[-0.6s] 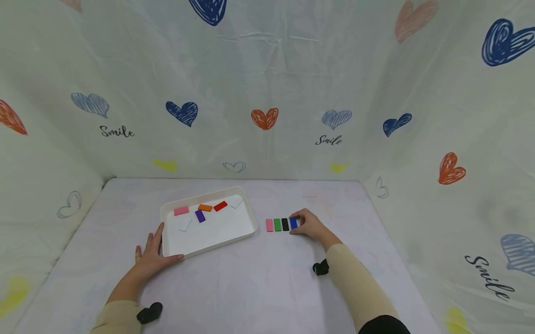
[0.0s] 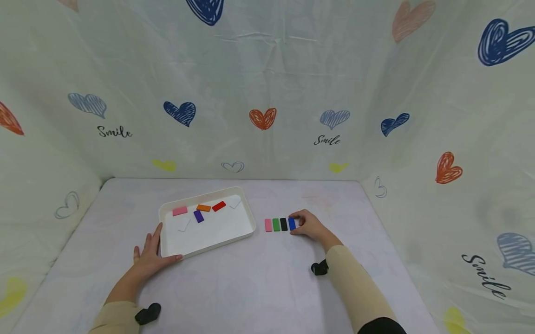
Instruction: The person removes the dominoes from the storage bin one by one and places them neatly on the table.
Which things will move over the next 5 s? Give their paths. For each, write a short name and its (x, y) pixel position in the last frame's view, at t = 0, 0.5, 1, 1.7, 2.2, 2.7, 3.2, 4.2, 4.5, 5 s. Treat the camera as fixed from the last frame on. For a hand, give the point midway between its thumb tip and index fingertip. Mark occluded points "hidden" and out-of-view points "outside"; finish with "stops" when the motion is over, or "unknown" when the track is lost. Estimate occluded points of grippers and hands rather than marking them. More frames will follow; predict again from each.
right hand: (288, 226) (288, 226) (288, 226) (277, 208) (238, 213) (208, 220) (189, 227) (176, 228) (176, 229) (175, 233)

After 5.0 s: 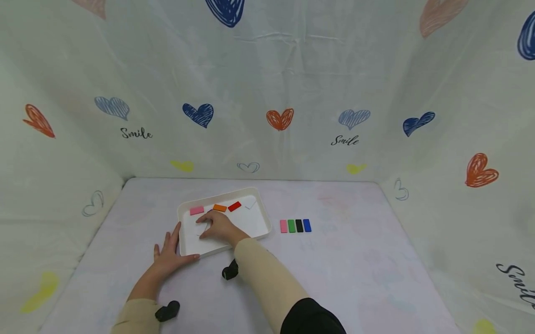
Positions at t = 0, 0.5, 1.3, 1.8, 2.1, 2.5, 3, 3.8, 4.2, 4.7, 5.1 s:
white domino: (201, 228) (202, 233) (209, 234) (224, 229) (236, 231) (246, 228) (262, 227) (295, 226) (307, 227) (314, 224) (316, 223)
right hand: (193, 233) (196, 236) (205, 238) (218, 233) (231, 238) (242, 233) (260, 228) (290, 225) (304, 225) (309, 226) (313, 226)

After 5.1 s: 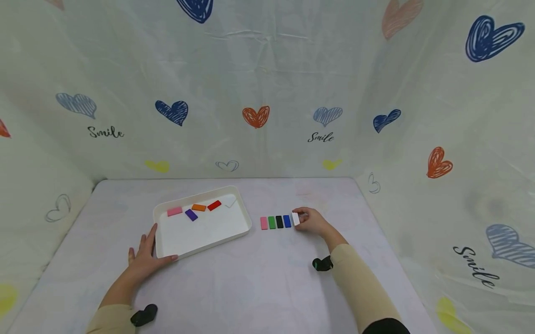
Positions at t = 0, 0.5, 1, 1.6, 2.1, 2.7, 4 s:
right hand: (292, 221) (293, 221) (292, 221) (292, 222) (292, 222) (291, 222) (265, 203)

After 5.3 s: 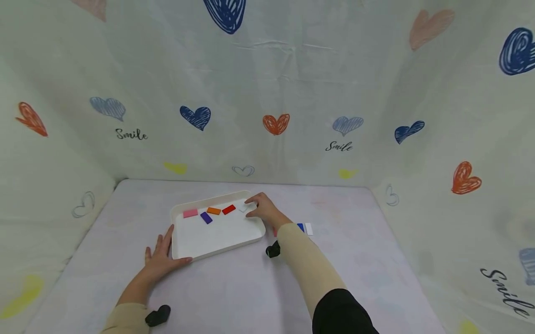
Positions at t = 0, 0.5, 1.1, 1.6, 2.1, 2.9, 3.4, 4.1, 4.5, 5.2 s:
white domino: (244, 206) (244, 206) (245, 209) (244, 213) (249, 197) (256, 215) (264, 232) (280, 243) stops
right hand: (242, 211) (241, 210) (241, 213) (241, 216) (246, 201) (253, 214) (259, 234) (277, 246) stops

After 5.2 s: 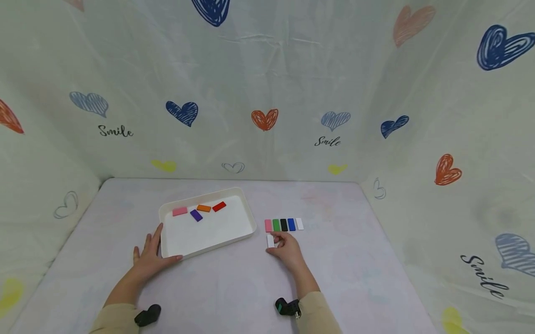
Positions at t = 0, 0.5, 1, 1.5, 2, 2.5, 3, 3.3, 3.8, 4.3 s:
right hand: (265, 244) (265, 244) (265, 244) (265, 244) (265, 244) (255, 232) (223, 226) (210, 223) (199, 219) (195, 221)

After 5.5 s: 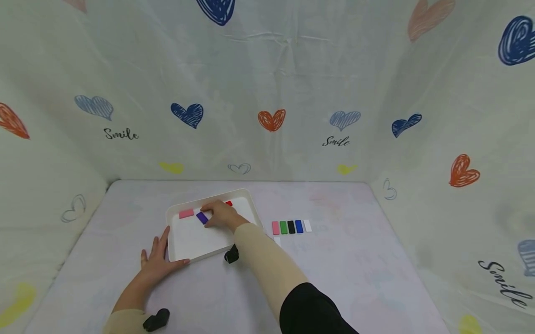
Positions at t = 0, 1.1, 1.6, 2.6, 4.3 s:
purple domino: (202, 218) (206, 216) (212, 214) (246, 217) (288, 242)
right hand: (198, 220) (201, 220) (206, 216) (242, 219) (286, 245)

